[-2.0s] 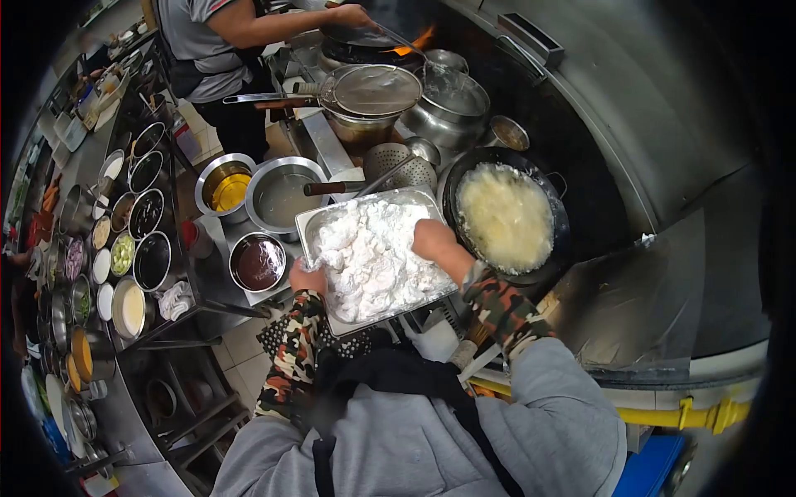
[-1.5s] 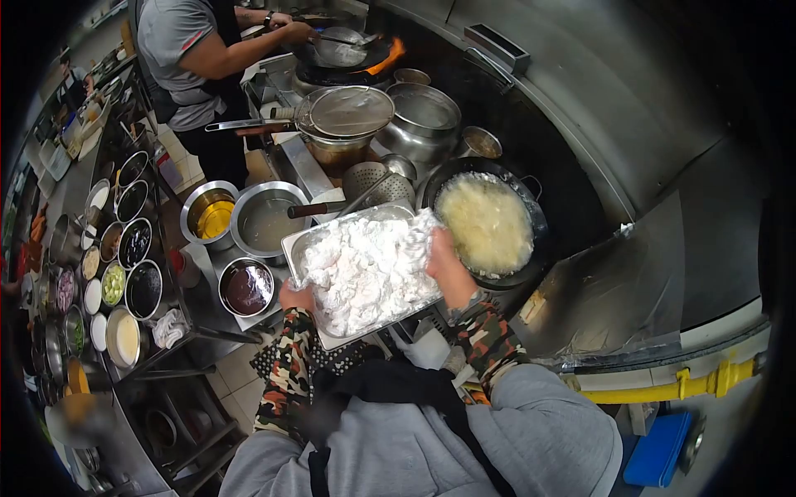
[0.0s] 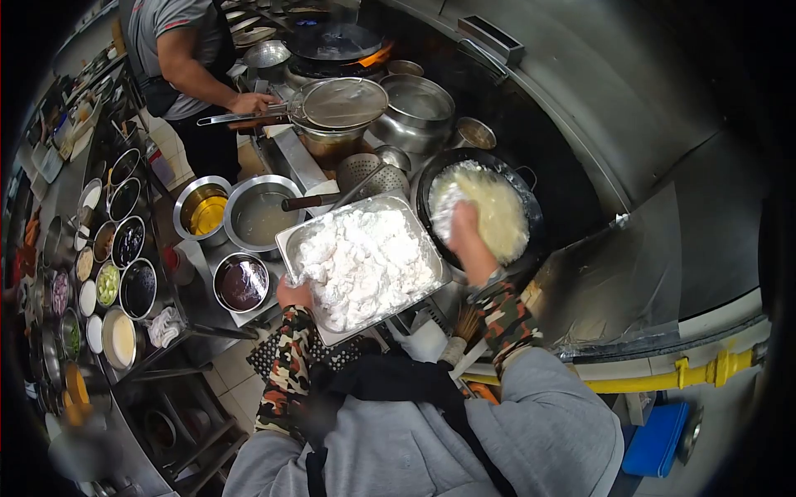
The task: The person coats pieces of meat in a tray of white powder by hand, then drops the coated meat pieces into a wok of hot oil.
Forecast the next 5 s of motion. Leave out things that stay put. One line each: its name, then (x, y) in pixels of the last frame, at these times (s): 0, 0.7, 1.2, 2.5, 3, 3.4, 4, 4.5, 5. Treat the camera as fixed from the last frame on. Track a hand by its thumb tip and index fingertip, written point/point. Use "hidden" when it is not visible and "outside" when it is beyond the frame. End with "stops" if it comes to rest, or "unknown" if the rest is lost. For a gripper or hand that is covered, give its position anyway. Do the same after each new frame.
powder-coated meat piece: hidden hidden (416, 234) (418, 219) (434, 213) (471, 194) hidden hidden hidden
powder-coated meat piece: hidden hidden hidden hidden hidden hidden (382, 226) (433, 198) (469, 170)
right hand: (457, 198)/(447, 197) (399, 227)/(400, 226) (420, 219)/(405, 216) (413, 222)/(405, 223) (436, 195)/(435, 201) (471, 182)/(476, 186) (387, 228)/(388, 223) (441, 179)/(438, 188) (481, 161)/(485, 164)

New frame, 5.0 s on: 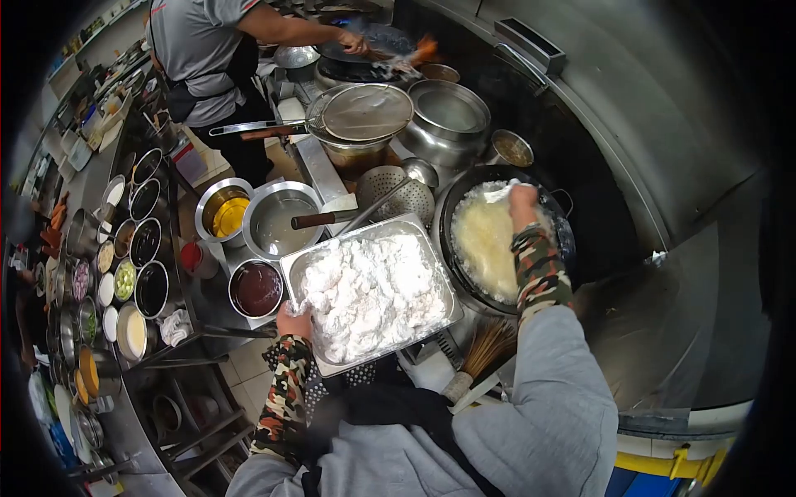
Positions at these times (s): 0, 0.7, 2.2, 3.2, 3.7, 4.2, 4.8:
powder-coated meat piece: hidden (408, 279) (517, 215) hidden hidden hidden hidden
powder-coated meat piece: hidden hidden hidden (437, 263) (421, 259) (492, 233) hidden
right hand: (513, 182)/(518, 185) (416, 284)/(411, 282) (510, 221)/(515, 220) (429, 274)/(423, 264) (415, 262)/(406, 249) (489, 239)/(491, 236) (415, 272)/(417, 268)

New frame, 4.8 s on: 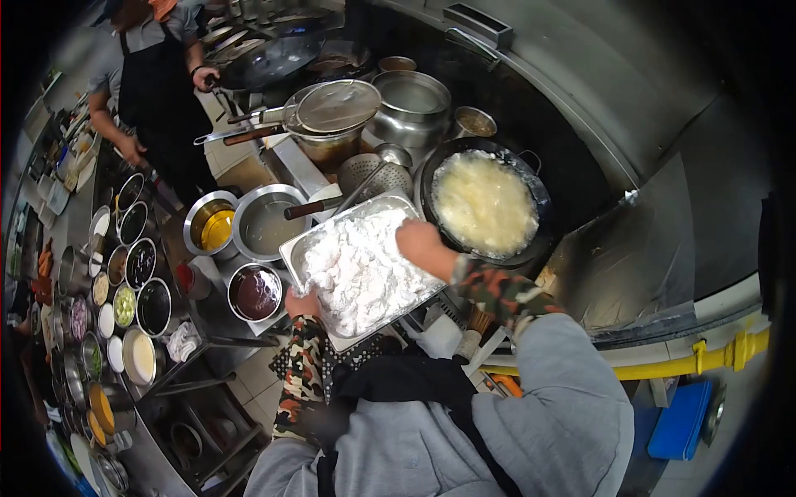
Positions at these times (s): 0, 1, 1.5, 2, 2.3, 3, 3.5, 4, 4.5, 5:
powder-coated meat piece: (403, 229) (542, 200) hidden hidden hidden hidden hidden hidden hidden hidden
powder-coated meat piece: hidden hidden hidden hidden (406, 228) (397, 225) (448, 171) (457, 135) hidden hidden
right hand: (407, 238)/(408, 236) (537, 196)/(544, 198) (429, 204)/(416, 193) (402, 230)/(399, 224) (404, 233)/(406, 224) (399, 199)/(383, 203) (454, 158)/(449, 168) (450, 135)/(448, 139) (378, 227)/(378, 220) (410, 209)/(402, 205)

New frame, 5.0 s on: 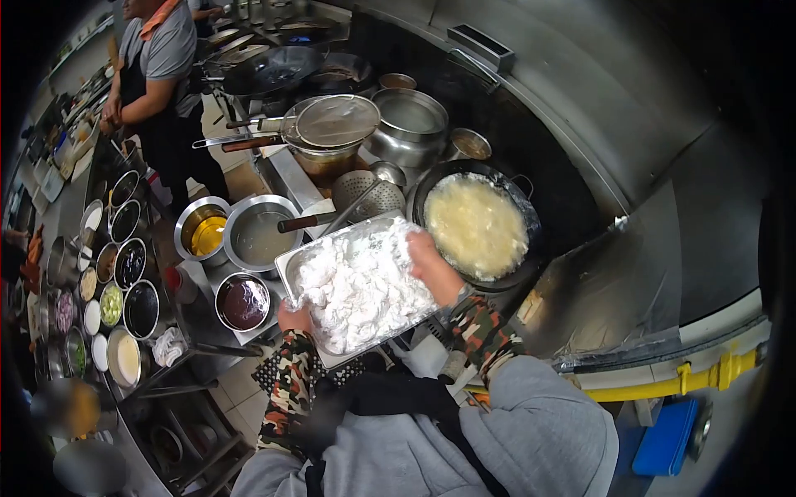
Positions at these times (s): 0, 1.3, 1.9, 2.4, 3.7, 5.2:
powder-coated meat piece: hidden (395, 259) (417, 241) (397, 253) (506, 179) hidden
right hand: (404, 230)/(397, 226) (396, 267)/(397, 251) (417, 250)/(412, 245) (397, 255)/(398, 245) (501, 177)/(505, 177) (391, 250)/(384, 243)

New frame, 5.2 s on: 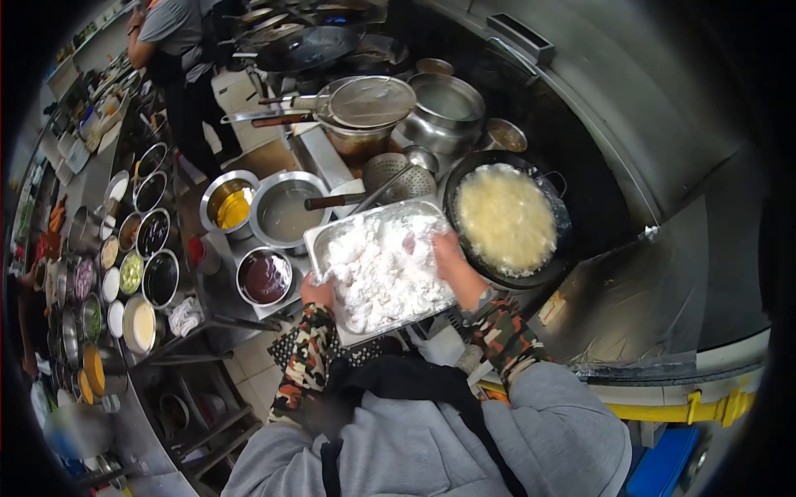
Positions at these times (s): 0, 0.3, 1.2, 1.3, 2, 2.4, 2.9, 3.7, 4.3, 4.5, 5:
powder-coated meat piece: (425, 245) (466, 200) (531, 139) (526, 138) hidden hidden hidden hidden hidden hidden hidden
powder-coated meat piece: hidden hidden hidden hidden (439, 236) (433, 250) (493, 197) hidden hidden hidden hidden
powder-coated meat piece: hidden hidden hidden hidden hidden hidden hidden hidden (434, 246) (430, 243) (501, 214)
right hand: (421, 233)/(414, 225) (472, 185)/(465, 185) (527, 138)/(528, 135) (519, 137)/(520, 133) (433, 247)/(424, 230) (433, 234)/(418, 226) (496, 186)/(491, 190) (427, 236)/(429, 232) (435, 255)/(434, 249) (432, 229)/(422, 225) (510, 211)/(498, 211)

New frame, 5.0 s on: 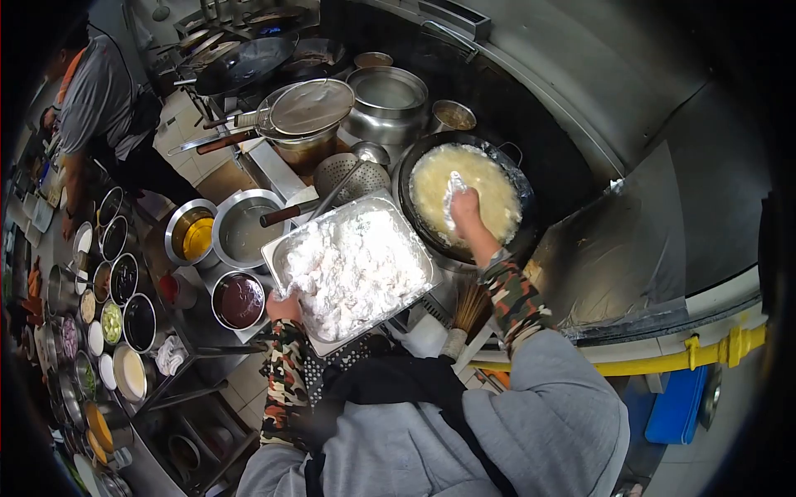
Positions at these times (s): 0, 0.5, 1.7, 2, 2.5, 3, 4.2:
powder-coated meat piece: (454, 195) (469, 183) hidden hidden hidden hidden hidden
powder-coated meat piece: hidden hidden (415, 208) (441, 186) hidden hidden hidden
powder-coated meat piece: hidden hidden hidden hidden hidden (379, 229) (476, 200)
right hand: (463, 191)/(451, 193) (466, 186)/(471, 190) (418, 208)/(417, 205) (438, 185)/(446, 182) (340, 290)/(328, 269) (379, 238)/(381, 224) (474, 203)/(476, 208)

